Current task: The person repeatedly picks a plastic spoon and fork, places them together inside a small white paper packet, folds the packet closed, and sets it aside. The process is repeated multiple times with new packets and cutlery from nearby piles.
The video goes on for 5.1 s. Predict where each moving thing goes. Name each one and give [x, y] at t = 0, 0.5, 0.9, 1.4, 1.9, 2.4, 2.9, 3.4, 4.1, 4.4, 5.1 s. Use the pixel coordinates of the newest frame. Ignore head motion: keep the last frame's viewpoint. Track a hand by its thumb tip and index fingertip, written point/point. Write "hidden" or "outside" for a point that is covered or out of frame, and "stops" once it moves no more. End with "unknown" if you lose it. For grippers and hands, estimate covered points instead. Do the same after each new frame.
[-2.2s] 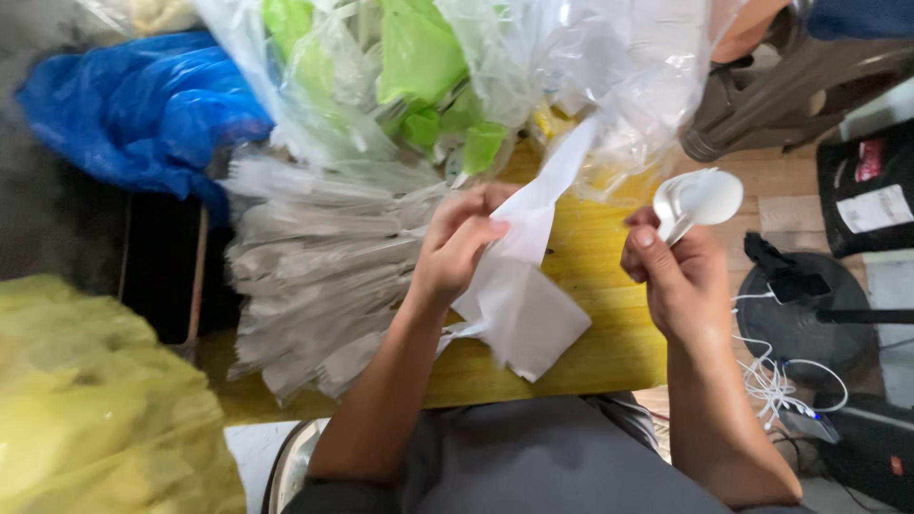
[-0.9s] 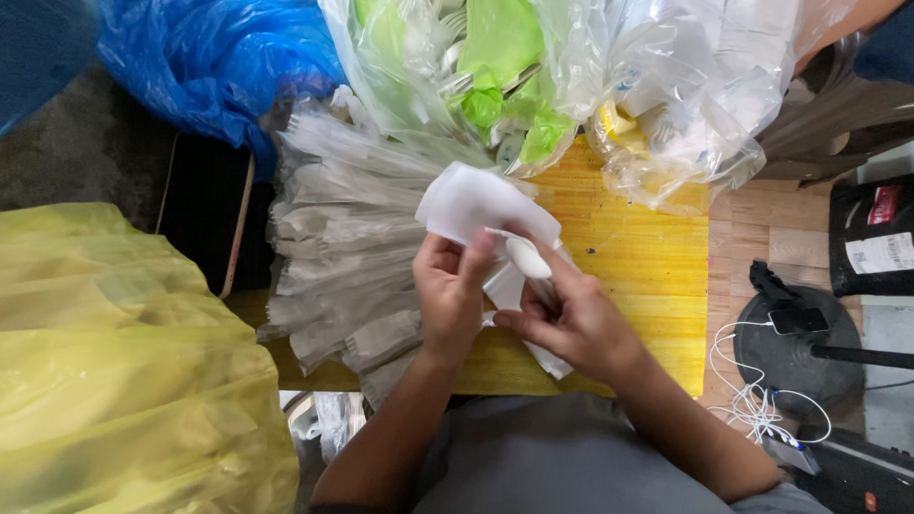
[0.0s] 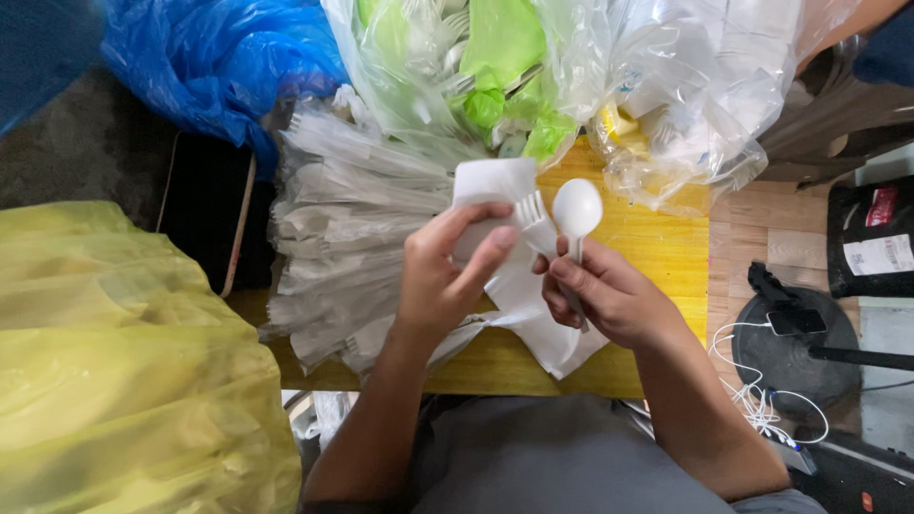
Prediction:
white paper napkin: [493, 200] [482, 198] [472, 197] [498, 199] [497, 211] [498, 223] [497, 221] [497, 208] [512, 239] [509, 237] [540, 247]
white plastic spoon: [577, 236] [557, 226] [545, 226] [531, 243] [550, 270] hidden hidden hidden hidden hidden hidden
white plastic fork: [546, 246] [543, 255] [542, 240] [533, 251] [544, 266] [527, 240] hidden hidden hidden hidden hidden
left hand: [503, 234]/[501, 218] [509, 221]/[505, 214] [509, 212]/[494, 204] [519, 226]/[514, 218] [493, 233]/[514, 203] [509, 247]/[520, 224] [510, 244]/[510, 208] [518, 246]/[471, 175] [521, 248]/[527, 251] [520, 247]/[529, 248] [538, 263]/[533, 244]
right hand: [565, 261]/[542, 270] [579, 248]/[564, 243] [567, 260]/[538, 255] [546, 279]/[530, 275] [571, 282]/[562, 273] [549, 276]/[552, 225] [529, 265]/[540, 249] [529, 258]/[548, 237] [560, 263]/[551, 252] [548, 276]/[540, 240] [553, 277]/[552, 256]

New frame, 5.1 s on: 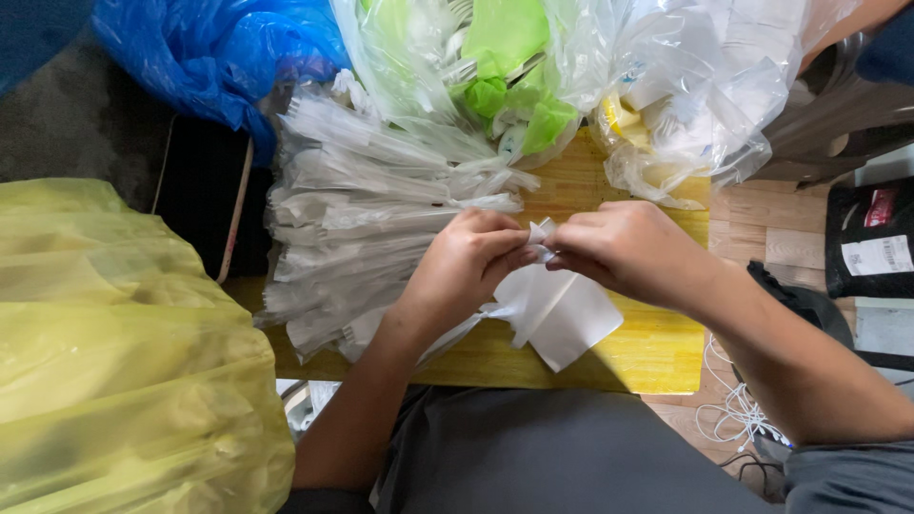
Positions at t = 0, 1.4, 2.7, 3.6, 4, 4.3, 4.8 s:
white paper napkin: [540, 240] [604, 286] [528, 278] [582, 174] [557, 232] [558, 240] [535, 221]
small clear plastic bag: [563, 308] [541, 279] [514, 221] [506, 217] [519, 243] [457, 232] [380, 220]
left hand: [537, 256]/[532, 237] [525, 273]/[528, 248] [496, 191]/[497, 182] [545, 239]/[520, 166] [545, 254]/[544, 212] [561, 237]/[567, 211] [602, 238]/[619, 199]
right hand: [552, 270]/[552, 249] [640, 310]/[614, 281] [565, 296]/[558, 274] [621, 230]/[634, 199] [605, 259]/[601, 228] [571, 259]/[572, 230] [555, 242]/[546, 225]

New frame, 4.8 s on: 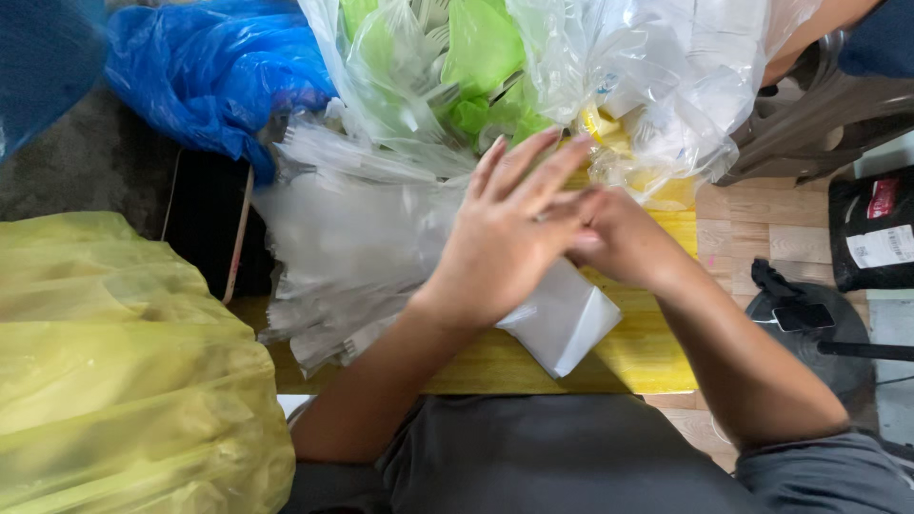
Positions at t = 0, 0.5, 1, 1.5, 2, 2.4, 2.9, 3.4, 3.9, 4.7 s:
white paper napkin: [526, 229] [510, 216] [503, 215] [513, 219] [512, 219] [485, 213] [409, 174] [460, 214] [460, 221] [461, 230]
small clear plastic bag: [374, 236] [427, 169] [464, 177] [484, 196] [518, 236] [519, 246] [462, 213] [504, 268] [513, 289] [482, 230]
left hand: [589, 242]/[602, 203] [506, 214]/[506, 218] [506, 230]/[480, 179] [519, 251]/[495, 198] [525, 259]/[494, 201] [514, 227]/[531, 220] [436, 187]/[442, 164] [493, 218]/[500, 197] [424, 168]/[449, 215] [596, 301]/[587, 224]
right hand: [547, 248]/[538, 233] [541, 243]/[543, 240] [552, 237]/[550, 238] [556, 244]/[563, 248] [552, 252]/[564, 253] [539, 257]/[548, 255] [625, 247]/[620, 227] [507, 293]/[505, 310] [505, 303]/[509, 317] [575, 260]/[558, 267]

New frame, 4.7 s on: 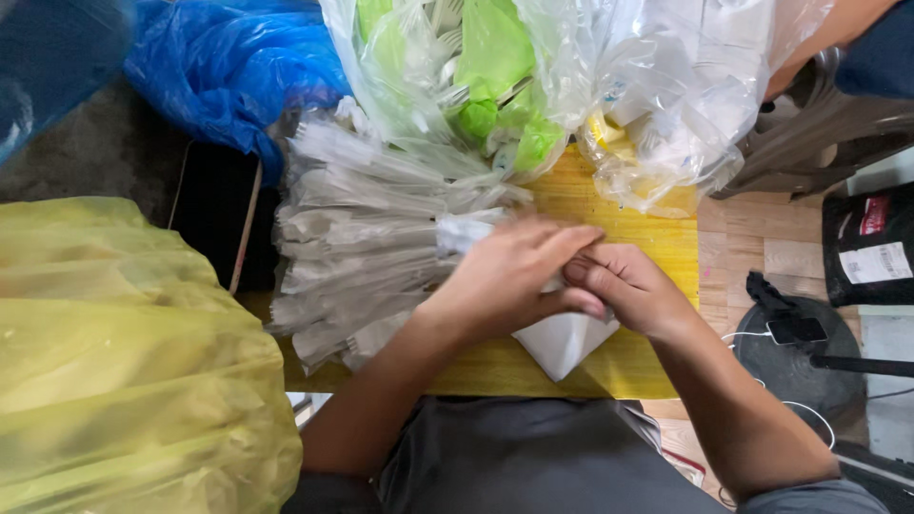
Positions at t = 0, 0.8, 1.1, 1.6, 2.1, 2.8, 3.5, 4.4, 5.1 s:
white paper napkin: [464, 233] hidden hidden hidden hidden [512, 160] [635, 138] hidden hidden
small clear plastic bag: [486, 233] [605, 282] [614, 335] [591, 290] [579, 354] [533, 180] [617, 170] [573, 327] [519, 308]
left hand: [599, 305]/[591, 228] [600, 311]/[585, 295] [609, 305]/[622, 285] [596, 317]/[607, 296] [578, 334]/[591, 320] [558, 234]/[548, 240] [554, 274]/[548, 252] [552, 264]/[540, 257] [551, 271]/[540, 272]
right hand: [577, 265]/[560, 271] [622, 255]/[619, 261] [609, 228]/[608, 237] [587, 296]/[565, 235] [608, 273]/[596, 279] [580, 232]/[577, 251] [590, 276]/[599, 259] [574, 277]/[567, 257] [560, 280]/[567, 267]

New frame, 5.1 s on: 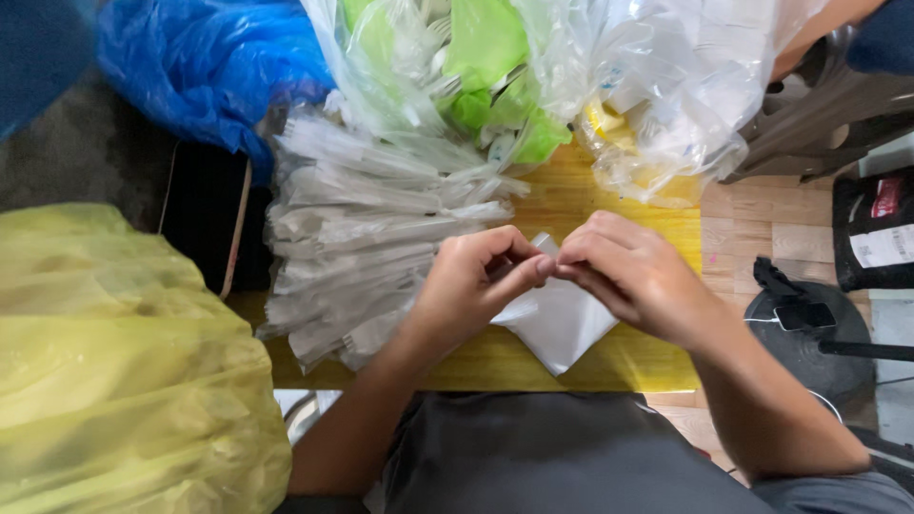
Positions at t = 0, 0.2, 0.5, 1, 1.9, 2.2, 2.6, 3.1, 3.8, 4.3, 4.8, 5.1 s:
small clear plastic bag: [517, 303] [466, 279] [443, 277] [403, 282] hidden hidden hidden hidden hidden hidden hidden hidden
white paper napkin: hidden hidden hidden hidden hidden [606, 186] [526, 224] [481, 247] [466, 223] [484, 179] [415, 173] [409, 186]
white plastic fork: hidden hidden hidden hidden hidden hidden hidden hidden [530, 65] [520, 200] [533, 225] [578, 110]
left hand: [549, 265]/[538, 265] [517, 273]/[508, 266] [470, 271]/[459, 270] [487, 278]/[475, 274] [622, 89]/[615, 83] [589, 214]/[589, 203] [520, 237]/[504, 191] [469, 251]/[464, 213] [467, 243]/[479, 223] [505, 209]/[501, 191] [428, 184]/[435, 176] [411, 189]/[424, 196]
right hand: [558, 274]/[565, 260] [567, 264]/[574, 251] [580, 245]/[580, 228] [620, 167]/[617, 148] [676, 226]/[676, 215] [664, 219]/[676, 183] [545, 227]/[555, 212] [476, 77]/[461, 60] [594, 69]/[582, 64] [562, 233]/[572, 207] [566, 249]/[565, 241] [555, 130]/[569, 137]

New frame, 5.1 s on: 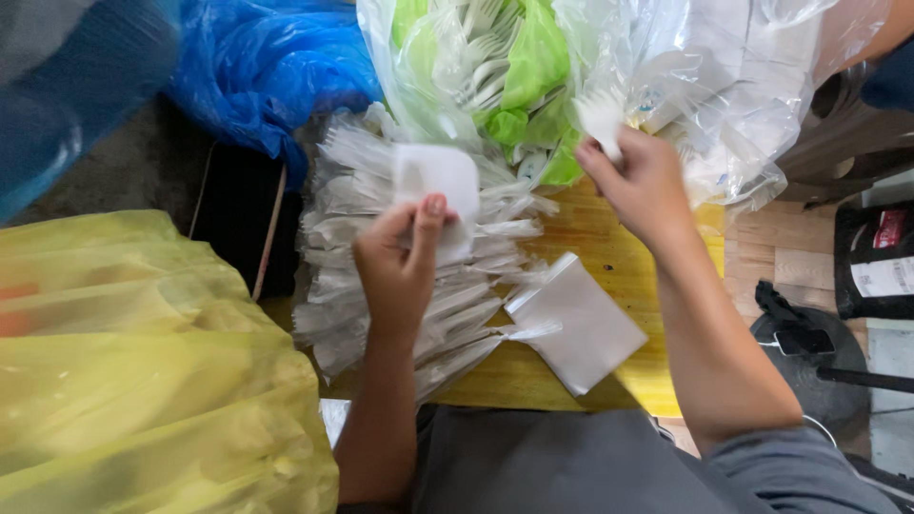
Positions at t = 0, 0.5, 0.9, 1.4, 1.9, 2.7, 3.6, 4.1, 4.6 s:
white paper napkin: [436, 197] [444, 219] [484, 174] [535, 152] [487, 175] [544, 204] [500, 219] [492, 219] [508, 235]
white plastic fork: [606, 131] [566, 66] [674, 125] [624, 119] [557, 157] [598, 234] [607, 206] [598, 224] [560, 239]
white plastic spoon: hidden hidden [578, 173] [555, 167] [534, 190] [544, 230] [559, 247] [553, 235] [551, 232]
left hand: [438, 201]/[449, 208] [458, 226]/[458, 219] [520, 217]/[513, 192] [556, 197]/[553, 176] [507, 170]/[501, 166] [546, 219]/[553, 205] [511, 208]/[500, 226] [499, 197]/[498, 213] [512, 212]/[515, 229]
right hand: [582, 149]/[594, 157] [537, 98]/[548, 107] [620, 163]/[620, 177] [575, 152]/[557, 164] [534, 185]/[535, 183] [560, 256]/[554, 249] [619, 239]/[621, 232] [619, 249]/[625, 231] [575, 260]/[581, 240]

